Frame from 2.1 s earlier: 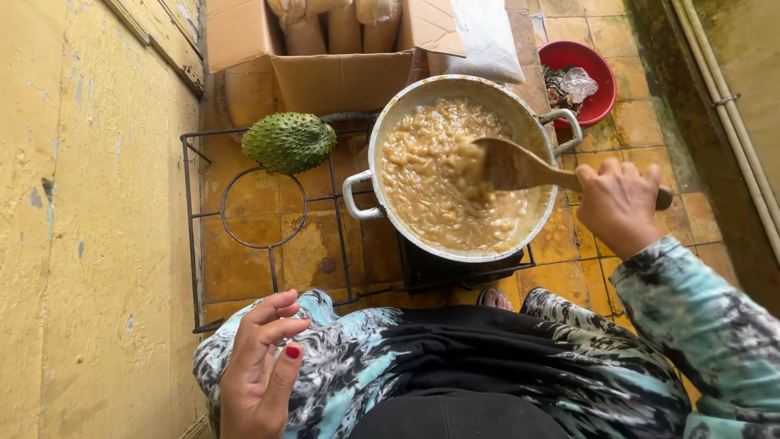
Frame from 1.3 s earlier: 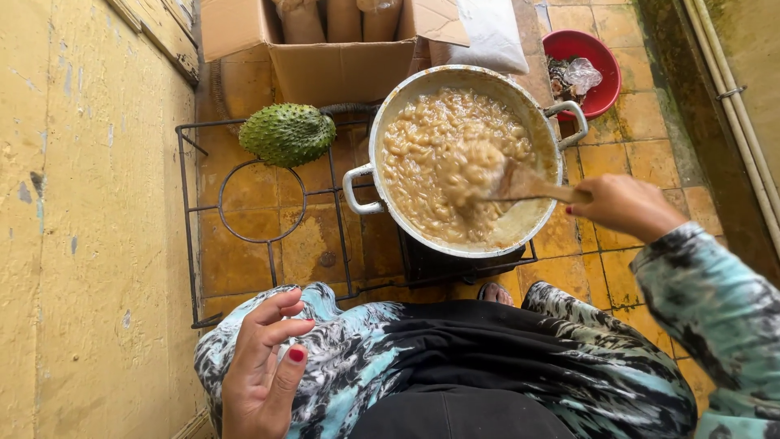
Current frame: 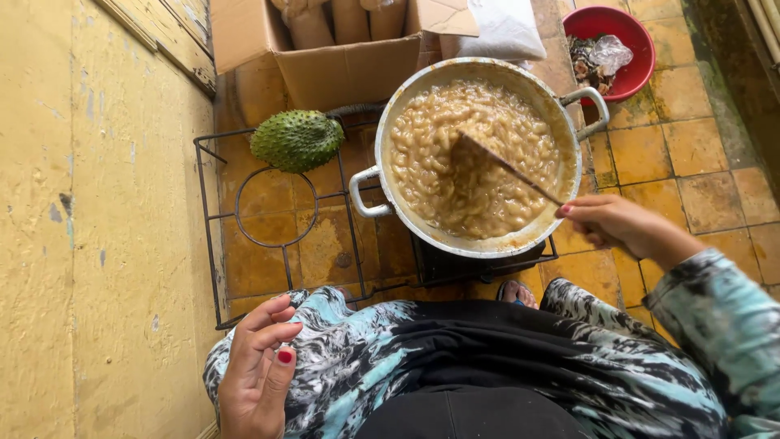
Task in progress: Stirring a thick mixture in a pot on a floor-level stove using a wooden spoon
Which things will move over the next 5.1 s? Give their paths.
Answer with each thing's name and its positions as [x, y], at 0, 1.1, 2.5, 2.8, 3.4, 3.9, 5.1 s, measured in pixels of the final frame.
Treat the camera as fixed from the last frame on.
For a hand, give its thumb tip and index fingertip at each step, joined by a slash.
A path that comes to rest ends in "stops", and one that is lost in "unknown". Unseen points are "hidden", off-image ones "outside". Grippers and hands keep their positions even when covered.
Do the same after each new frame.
wooden spoon: [522, 177] [468, 197] [435, 148] [468, 151] [630, 183] [561, 102] [506, 91]
left hand: [287, 352]/[299, 330] [291, 355]/[308, 336] [304, 352]/[319, 334] [301, 355]/[316, 335] [283, 368]/[302, 346] [284, 352]/[298, 333] [291, 350]/[305, 330]
right hand: [568, 217]/[561, 226] [491, 227]/[483, 240] [429, 178]/[426, 182] [473, 161]/[461, 172] [655, 201]/[666, 208] [591, 111]/[591, 90] [540, 81]/[530, 80]

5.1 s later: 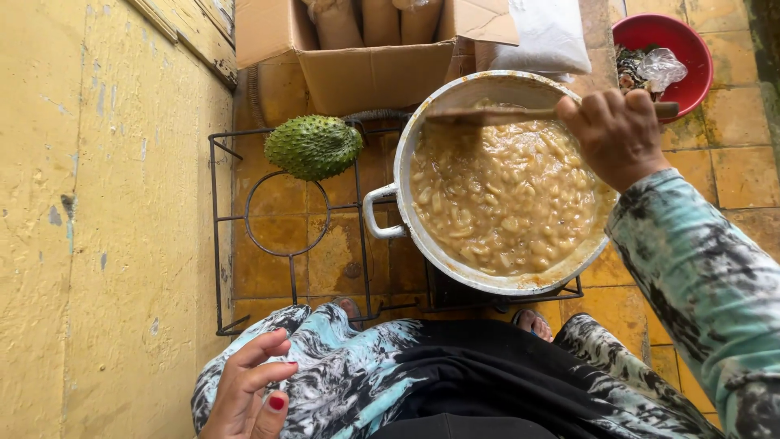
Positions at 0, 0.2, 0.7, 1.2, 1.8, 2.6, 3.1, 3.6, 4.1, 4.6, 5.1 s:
wooden spoon: [542, 115] [566, 140] [601, 112] [533, 137] [615, 185] [618, 146] [549, 120] [614, 165] [609, 139] [579, 105] [526, 119]
right hand: [582, 107]/[571, 105] [613, 132]/[591, 131] [639, 113]/[632, 104] [595, 123]/[558, 119] [641, 208]/[650, 184] [615, 182]/[625, 172] [553, 154]/[564, 142] [625, 194]/[628, 173] [631, 162]/[637, 140] [610, 116]/[605, 92] [562, 106]/[545, 99]

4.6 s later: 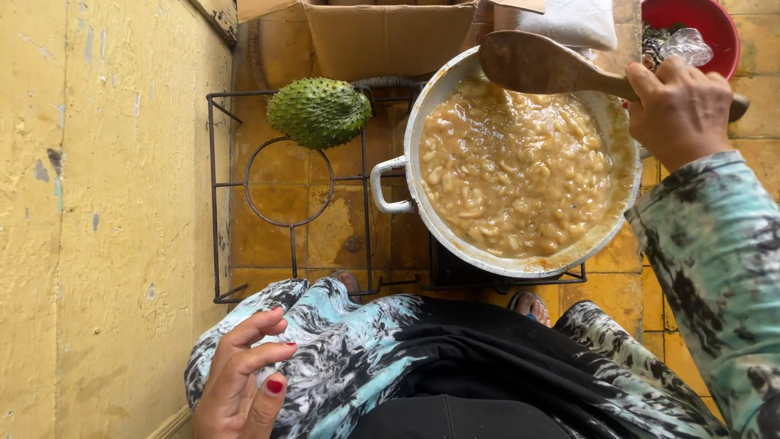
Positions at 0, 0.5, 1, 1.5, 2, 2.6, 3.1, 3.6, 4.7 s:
wooden spoon: [603, 82] [547, 94] [637, 158] [707, 205] [661, 169] [681, 174] [677, 165] [604, 102] [728, 170]
right hand: [635, 96]/[633, 69] [587, 81]/[570, 73] [693, 158]/[664, 144] [735, 225]/[735, 223] [678, 194]/[694, 163] [700, 195]/[713, 174] [694, 186]/[708, 158] [634, 120]/[627, 87] [759, 180]/[739, 178]

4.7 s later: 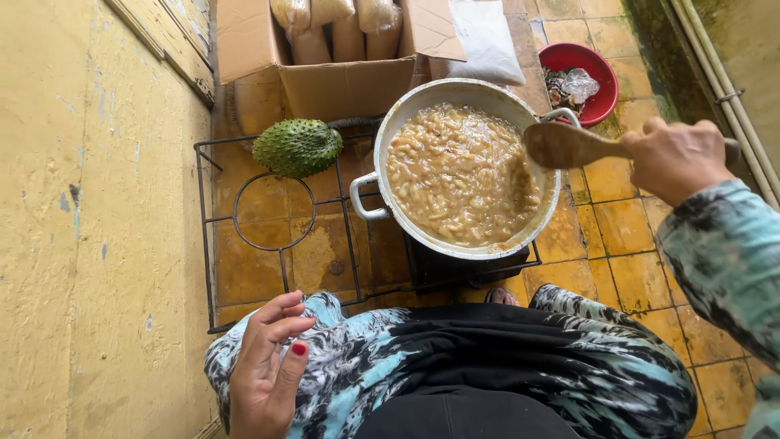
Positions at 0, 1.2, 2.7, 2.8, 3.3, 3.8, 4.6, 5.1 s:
wooden spoon: [619, 149] [609, 185] [595, 178] [621, 161] [595, 202] [608, 191] [592, 206] [474, 230]
left hand: [300, 345]/[315, 326] [306, 341]/[317, 321] [297, 339]/[307, 321] [296, 338]/[307, 320] [290, 336]/[299, 317] [291, 336]/[301, 317] [292, 337]/[302, 320] [306, 330]/[317, 315]
right hand: [639, 152]/[628, 154] [627, 189]/[625, 189] [619, 182]/[601, 185] [653, 163]/[635, 180] [638, 194]/[616, 202] [642, 180]/[622, 190] [645, 197]/[620, 203] [503, 248]/[489, 243]

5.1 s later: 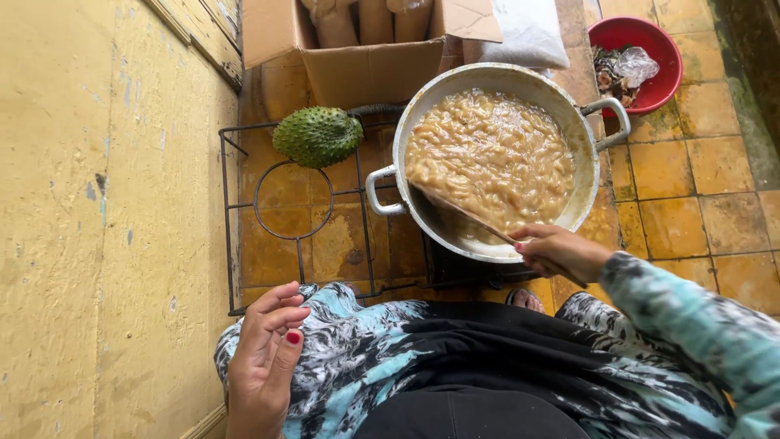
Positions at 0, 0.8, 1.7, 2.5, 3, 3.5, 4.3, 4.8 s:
wooden spoon: [490, 229] [592, 244] [557, 174] [655, 177] [565, 172] [550, 184] [560, 189] [536, 180]
left hand: [296, 332]/[310, 316] [292, 338]/[305, 322] [301, 325]/[314, 309] [289, 343]/[302, 325] [285, 338]/[300, 321] [293, 338]/[307, 319] [280, 344]/[296, 326] [293, 336]/[309, 319]
right hand: [519, 251]/[506, 243] [645, 256]/[623, 250] [572, 191]/[563, 189] [677, 190]/[673, 191] [569, 187]/[568, 164] [576, 190]/[564, 171] [566, 210]/[568, 192] [563, 192]/[549, 170]

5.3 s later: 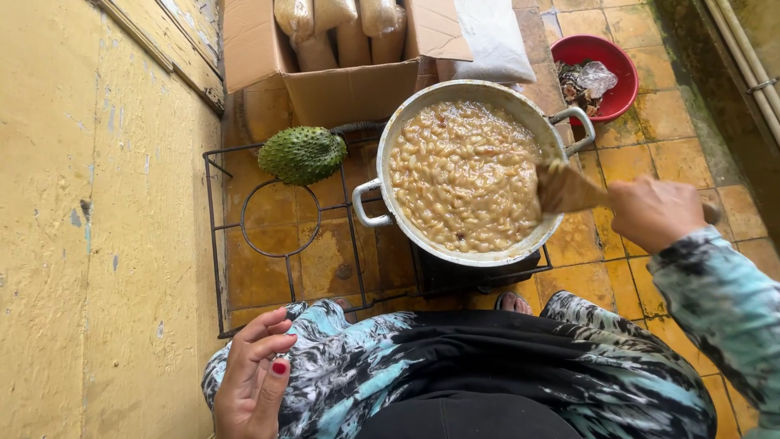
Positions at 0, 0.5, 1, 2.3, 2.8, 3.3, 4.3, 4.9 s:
wooden spoon: [612, 198] [513, 222] [513, 214] [544, 168] [581, 157] [531, 121] [560, 172] [527, 173]
left hand: [281, 363]/[294, 341] [297, 353]/[312, 333] [304, 343]/[317, 326] [291, 348]/[304, 329] [289, 353]/[301, 335] [293, 348]/[306, 331] [291, 355]/[305, 339] [290, 354]/[304, 334]
right hand: [634, 204]/[629, 217] [515, 238]/[519, 222] [529, 239]/[524, 226] [548, 180]/[546, 159] [602, 165]/[594, 152] [552, 122]/[532, 120] [562, 183]/[552, 171] [550, 178]/[534, 163]

